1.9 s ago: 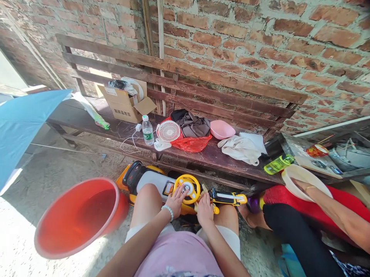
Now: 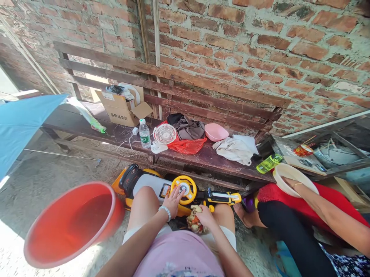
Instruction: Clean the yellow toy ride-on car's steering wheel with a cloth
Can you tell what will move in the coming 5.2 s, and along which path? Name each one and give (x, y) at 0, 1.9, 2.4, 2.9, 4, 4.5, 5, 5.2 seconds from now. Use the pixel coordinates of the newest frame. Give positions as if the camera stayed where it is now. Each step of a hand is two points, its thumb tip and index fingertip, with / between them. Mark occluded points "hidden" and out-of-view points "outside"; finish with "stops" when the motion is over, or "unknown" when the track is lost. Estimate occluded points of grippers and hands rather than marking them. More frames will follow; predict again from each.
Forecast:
yellow patterned cloth: (195, 220) (209, 210) (211, 210) (213, 210) hidden hidden hidden (179, 210)
right hand: (197, 214)/(194, 211) (208, 200)/(209, 200) unknown

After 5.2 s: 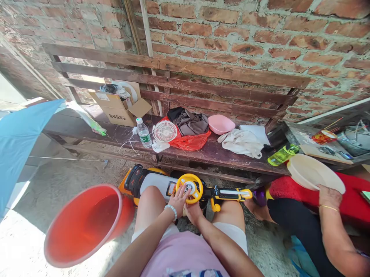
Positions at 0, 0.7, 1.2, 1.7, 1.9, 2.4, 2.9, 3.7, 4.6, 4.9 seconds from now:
yellow patterned cloth: (186, 209) (192, 212) (196, 213) (191, 210) (188, 208) (193, 207) (198, 213) (189, 214) (195, 197) (196, 191)

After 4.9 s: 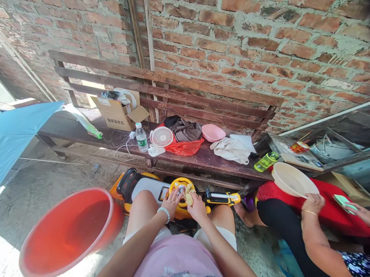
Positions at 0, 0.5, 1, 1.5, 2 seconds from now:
yellow patterned cloth: (190, 195) (182, 208) (171, 186) (182, 185) (184, 204)
right hand: (189, 204)/(189, 195) (186, 217)/(181, 209) (173, 192)/(168, 184) (188, 192)/(186, 184) (187, 216)/(185, 204)

